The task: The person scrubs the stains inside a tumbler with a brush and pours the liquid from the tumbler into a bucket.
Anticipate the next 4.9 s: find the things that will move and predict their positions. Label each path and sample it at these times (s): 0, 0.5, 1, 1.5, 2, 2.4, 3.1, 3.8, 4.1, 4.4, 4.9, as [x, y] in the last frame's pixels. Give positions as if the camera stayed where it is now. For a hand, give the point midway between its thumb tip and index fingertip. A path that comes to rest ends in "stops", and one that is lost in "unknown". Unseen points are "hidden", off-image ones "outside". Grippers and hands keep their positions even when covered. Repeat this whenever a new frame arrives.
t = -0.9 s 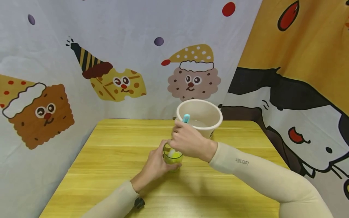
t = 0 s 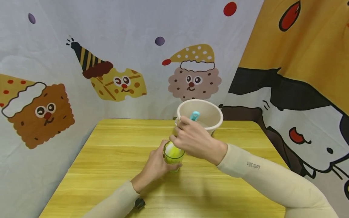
right hand: [182, 137] [179, 136] [178, 136] [177, 137] [179, 139] [179, 143] [182, 145] [181, 141] [180, 139] stops

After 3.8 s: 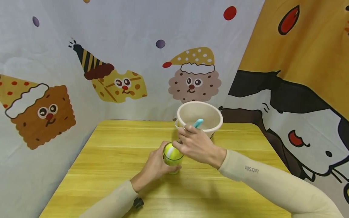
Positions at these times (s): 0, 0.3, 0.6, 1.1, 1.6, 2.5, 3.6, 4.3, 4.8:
sponge brush with blue handle: [184, 138] [183, 136] [181, 136] [178, 135] [180, 133] [186, 136] [190, 135] [187, 135] [186, 136]
right hand: [181, 142] [180, 141] [179, 141] [179, 139] [180, 144] [183, 148] [184, 141] [188, 138] [187, 140]

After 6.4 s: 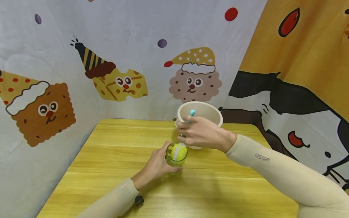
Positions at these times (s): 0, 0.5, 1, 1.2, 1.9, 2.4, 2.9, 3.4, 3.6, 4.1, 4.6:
sponge brush with blue handle: [184, 134] [185, 135] [187, 136] [186, 137] [183, 140] [182, 141] [181, 139] [185, 138] [186, 138] [191, 139] [197, 140]
right hand: [187, 133] [187, 140] [186, 141] [184, 141] [183, 141] [184, 142] [181, 142] [186, 144] [186, 145] [189, 146] [193, 146]

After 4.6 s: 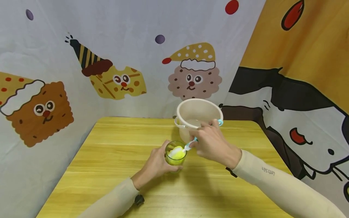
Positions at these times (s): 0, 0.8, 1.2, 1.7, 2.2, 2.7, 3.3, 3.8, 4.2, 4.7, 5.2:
sponge brush with blue handle: [196, 139] [197, 136] [191, 136] [188, 134] [191, 134] [195, 135] [191, 138] [181, 138] [179, 137] [182, 135] [183, 136]
right hand: [192, 145] [196, 138] [191, 137] [189, 139] [190, 141] [192, 142] [187, 140] [180, 138] [179, 139] [184, 139] [184, 140]

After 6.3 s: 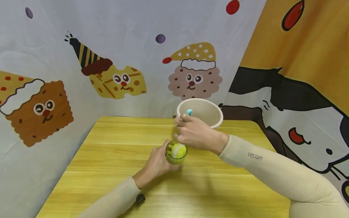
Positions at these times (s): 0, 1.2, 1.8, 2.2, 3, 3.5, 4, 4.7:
sponge brush with blue handle: [182, 134] [181, 140] [182, 139] [184, 137] [185, 134] [183, 136] [188, 137] [192, 136]
right hand: [183, 136] [180, 144] [182, 145] [185, 139] [185, 136] [184, 142] [188, 145] [187, 143]

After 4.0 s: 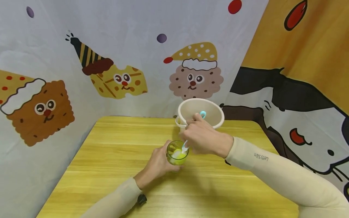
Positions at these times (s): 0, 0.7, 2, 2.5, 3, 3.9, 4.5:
sponge brush with blue handle: [189, 137] [193, 136] [183, 135] [191, 135] [197, 138] [201, 143] [201, 143]
right hand: [189, 146] [188, 143] [186, 140] [189, 144] [193, 146] [196, 146] [196, 146]

